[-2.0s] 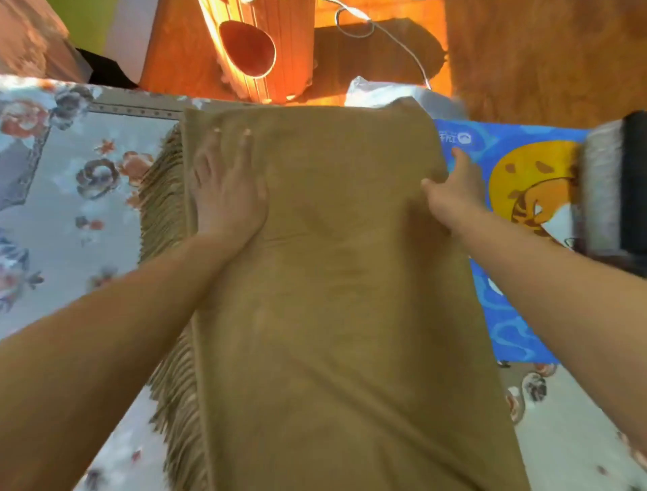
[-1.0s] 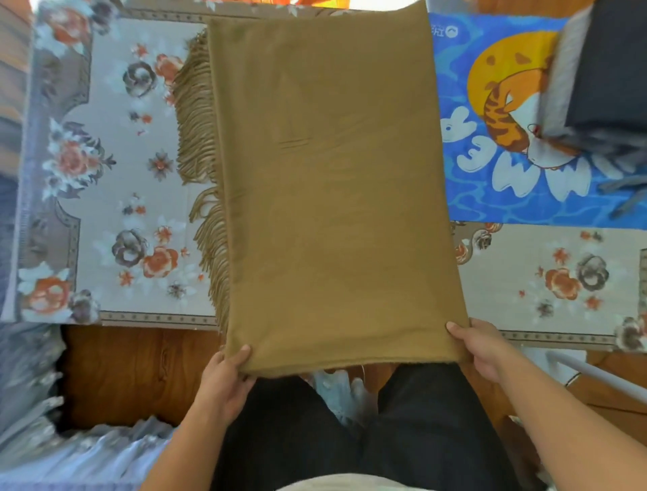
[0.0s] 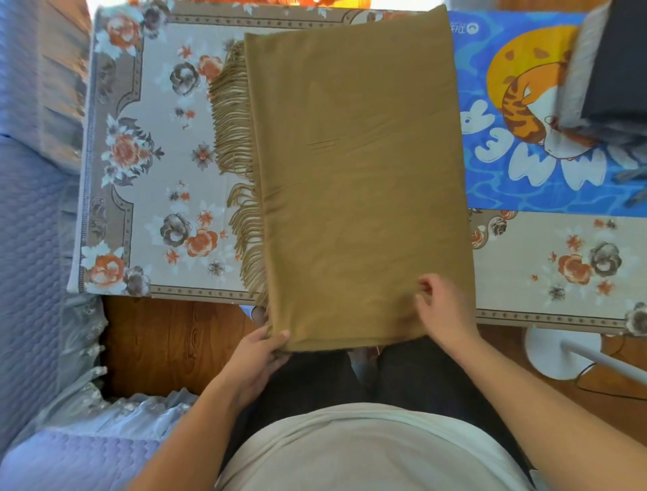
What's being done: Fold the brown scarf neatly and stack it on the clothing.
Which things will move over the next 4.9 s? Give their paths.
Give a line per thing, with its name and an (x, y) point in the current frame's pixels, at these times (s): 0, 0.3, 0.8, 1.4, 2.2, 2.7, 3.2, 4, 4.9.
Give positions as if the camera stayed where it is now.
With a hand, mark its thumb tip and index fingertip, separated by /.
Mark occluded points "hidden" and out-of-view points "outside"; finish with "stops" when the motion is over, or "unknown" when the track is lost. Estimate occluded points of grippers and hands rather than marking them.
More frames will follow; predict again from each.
brown fringed scarf: (359, 182) (357, 185) (354, 188) (350, 194) (356, 187) (362, 198) (364, 205) (357, 193) (356, 177)
left hand: (289, 336)/(293, 326) (281, 321)/(298, 319) (292, 347)/(304, 333) (288, 344)/(293, 336) (270, 346)/(273, 338) (251, 358)/(248, 349) (230, 320)/(229, 300) (237, 342)/(249, 324) (230, 244)/(228, 248)
right hand: (418, 297)/(421, 281) (286, 345)/(281, 316) (302, 353)/(289, 323) (301, 327)/(293, 324) (411, 315)/(413, 308) (458, 328)/(459, 330) (506, 299)/(523, 270) (514, 304)/(513, 295) (481, 265)/(466, 255)

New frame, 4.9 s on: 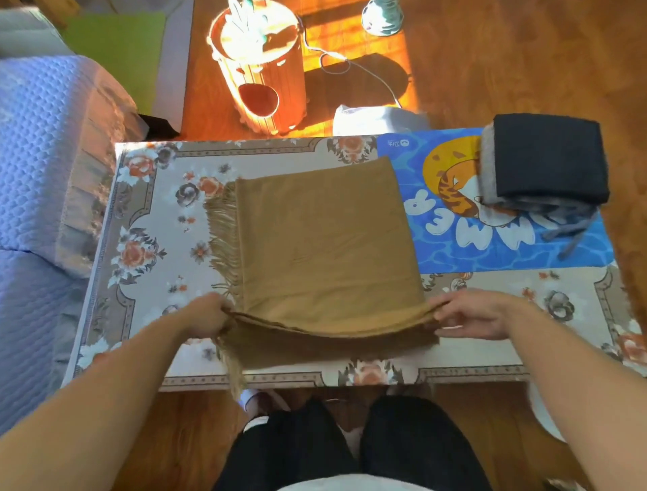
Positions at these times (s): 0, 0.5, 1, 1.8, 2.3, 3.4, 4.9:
brown fringed scarf: (326, 258) (319, 240) (320, 239) (355, 251) (337, 255) (315, 304) (325, 336)
left hand: (223, 325)/(221, 329) (239, 188)/(239, 188) (243, 187)/(238, 184) (388, 180)/(403, 179) (302, 246)/(300, 238) (242, 238)/(246, 234) (256, 338)/(255, 339)
right hand: (439, 320)/(427, 313) (392, 170)/(394, 178) (388, 162)/(392, 171) (400, 253)/(413, 255) (430, 273)/(424, 262) (365, 224)/(367, 226) (385, 325)/(391, 314)

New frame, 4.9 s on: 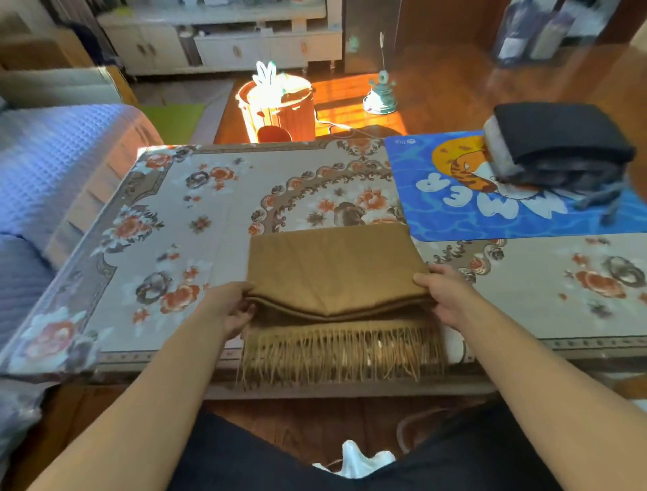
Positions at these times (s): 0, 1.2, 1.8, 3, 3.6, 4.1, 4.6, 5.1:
brown fringed scarf: (339, 289) (347, 294) (342, 293) (325, 285) (339, 291) (350, 275) (342, 279) (324, 275)
left hand: (252, 288)/(251, 287) (323, 277)/(316, 254) (288, 273)/(266, 251) (305, 375)/(323, 343) (287, 290)/(298, 278) (349, 257)/(355, 238) (318, 254)/(307, 233) (358, 320)/(371, 285)
right hand: (413, 276)/(419, 266) (397, 228)/(409, 226) (353, 243)/(356, 224) (407, 370)/(372, 331) (389, 286)/(389, 287) (386, 245)/(389, 252) (375, 269)/(386, 248) (375, 272)/(380, 247)

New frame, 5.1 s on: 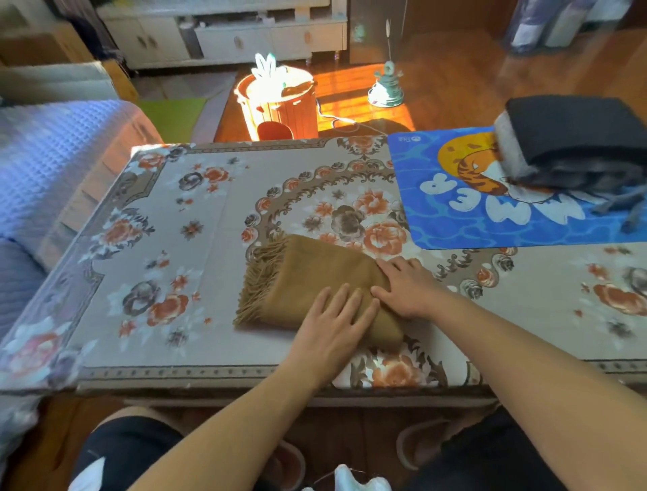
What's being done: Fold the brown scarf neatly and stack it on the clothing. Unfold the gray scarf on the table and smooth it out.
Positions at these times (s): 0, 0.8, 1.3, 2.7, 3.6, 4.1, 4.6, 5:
brown fringed scarf: (318, 289) (356, 289) (341, 261) outside outside outside hidden hidden
left hand: (353, 338)/(367, 300) (299, 287)/(295, 291) (298, 253)/(297, 264) (545, 97)/(548, 101) (536, 65)/(513, 78) outside outside outside
right hand: (372, 285)/(378, 257) (367, 333)/(360, 276) (352, 320)/(348, 271) (644, 131)/(637, 110) (645, 79)/(635, 70) outside outside outside

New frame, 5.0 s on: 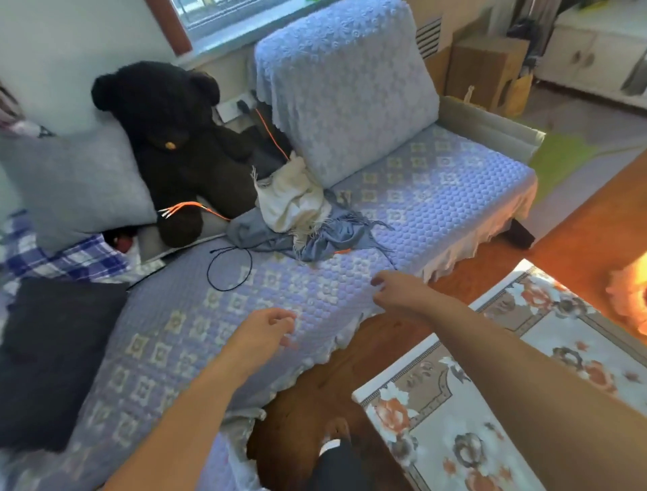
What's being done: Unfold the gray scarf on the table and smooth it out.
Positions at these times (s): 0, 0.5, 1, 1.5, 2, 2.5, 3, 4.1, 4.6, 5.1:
gray fringed scarf: (313, 235) (313, 235) (313, 235) (280, 227) (286, 232) (271, 194) (345, 179) (548, 348) outside outside
cream fringed scarf: (293, 200) (293, 200) (293, 202) (327, 224) (327, 216) (335, 268) stops
left hand: (291, 318)/(299, 321) (280, 251)/(280, 249) (274, 206)/(279, 208) (269, 227)/(259, 221) (271, 233)/(270, 238) (215, 139)/(219, 142) (265, 202)/(263, 205) (376, 195)/(372, 193) unknown
right hand: (375, 293)/(372, 280) (314, 252)/(317, 252) (314, 236)/(319, 233) (370, 255)/(380, 259) (335, 242)/(343, 245) (244, 191)/(253, 180) (336, 126)/(322, 111) outside unknown

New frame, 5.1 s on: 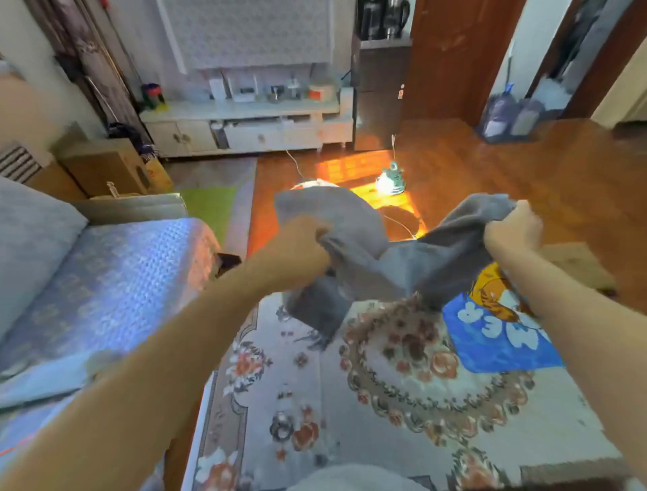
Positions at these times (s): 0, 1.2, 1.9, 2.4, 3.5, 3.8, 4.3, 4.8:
gray fringed scarf: (379, 263) (399, 362) (473, 329) (489, 318) (409, 184) (408, 234) (393, 301) (438, 380)
left hand: (328, 253)/(334, 250) (482, 393)/(490, 392) (549, 330)/(532, 323) (309, 396)/(304, 390) (222, 140)/(210, 149) (152, 247)/(146, 243) (155, 264)/(143, 265) (338, 394)/(325, 405)
right hand: (500, 225)/(510, 214) (599, 357)/(578, 348) (561, 303)/(559, 306) (617, 235)/(601, 221) (624, 47)/(608, 52) (572, 175)/(571, 174) (510, 251)/(513, 246) (552, 299)/(542, 299)

